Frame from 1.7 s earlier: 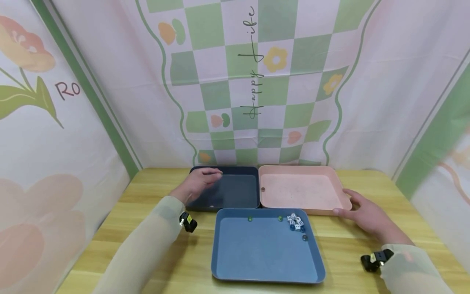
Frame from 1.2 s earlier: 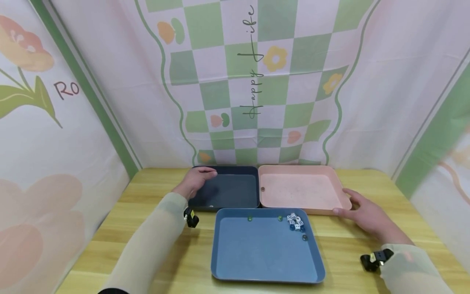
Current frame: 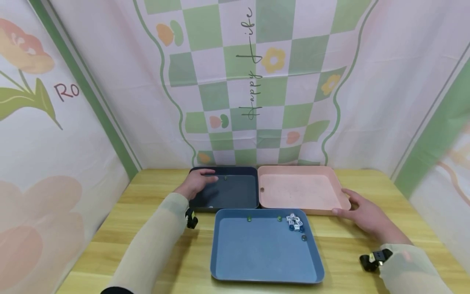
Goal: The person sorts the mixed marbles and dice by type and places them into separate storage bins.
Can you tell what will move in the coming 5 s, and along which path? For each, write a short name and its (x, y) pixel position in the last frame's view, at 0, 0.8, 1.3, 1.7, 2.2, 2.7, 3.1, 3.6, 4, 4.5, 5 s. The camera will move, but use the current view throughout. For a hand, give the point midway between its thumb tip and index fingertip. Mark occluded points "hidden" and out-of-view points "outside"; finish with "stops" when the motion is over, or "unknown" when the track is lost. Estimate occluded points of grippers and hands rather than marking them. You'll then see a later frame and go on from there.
left hand: (226, 175) (233, 175) (246, 186) (259, 195) (279, 211) (294, 227) (300, 234) (309, 239) (312, 241) stops

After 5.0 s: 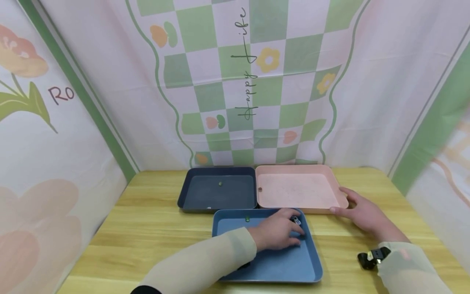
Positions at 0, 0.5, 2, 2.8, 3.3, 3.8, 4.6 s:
dark brown marble: (302, 238) hidden hidden (305, 248) (300, 232) (277, 198) (262, 189)
left hand: (312, 240) (312, 238) (316, 249) (316, 248) (311, 233) (287, 199) (273, 190)

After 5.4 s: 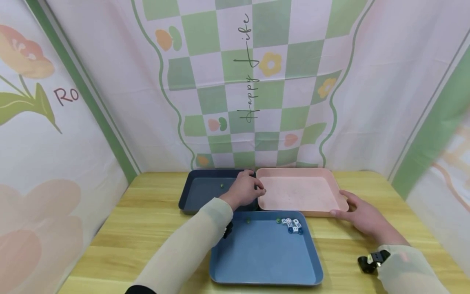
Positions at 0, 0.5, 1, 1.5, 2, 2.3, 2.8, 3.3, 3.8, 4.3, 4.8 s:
green glass marble: (221, 185) (221, 185) (221, 185) (221, 185) hidden hidden hidden (253, 181) (264, 186) (262, 197) (262, 197)
dark brown marble: (264, 190) (262, 204) (262, 204) hidden hidden hidden hidden hidden hidden hidden hidden
left hand: (274, 192) (262, 181) (237, 172) (232, 179) (234, 184) (233, 187) (236, 187) (262, 182) (275, 187) stops

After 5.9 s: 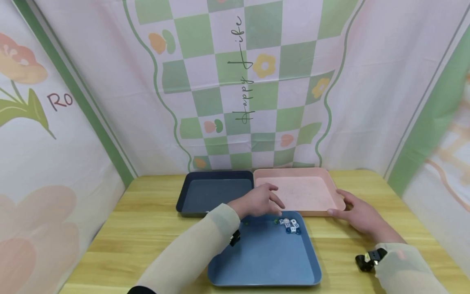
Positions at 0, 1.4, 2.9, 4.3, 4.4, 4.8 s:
blue glass marble: (288, 230) (288, 230) (288, 231) (268, 192) stops
left hand: (293, 211) (298, 232) (297, 231) (278, 195) (277, 194) (278, 191)

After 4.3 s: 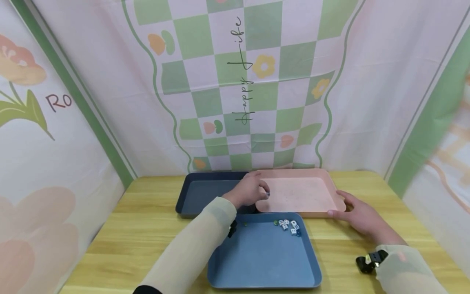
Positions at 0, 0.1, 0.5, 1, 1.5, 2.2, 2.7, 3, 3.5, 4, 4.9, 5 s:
left hand: (278, 196) (277, 195) (278, 192) (278, 186) (278, 187) (281, 192) (290, 206) (298, 216) (304, 227) (304, 231) stops

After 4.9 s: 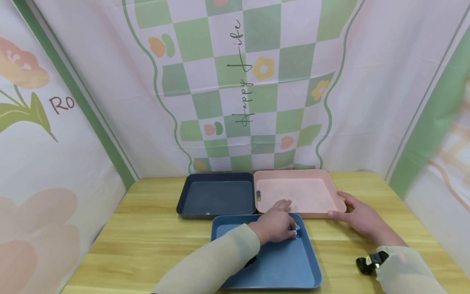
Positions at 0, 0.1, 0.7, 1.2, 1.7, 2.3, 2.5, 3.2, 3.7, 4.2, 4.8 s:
white die: (295, 232) (295, 232) (297, 228) (287, 206) (242, 175) (208, 175) (206, 178) (204, 186) (214, 188) stops
left hand: (305, 233) (305, 233) (308, 228) (297, 207) (253, 176) (221, 175) (218, 179) (216, 186) (217, 186) (222, 185) (242, 187)

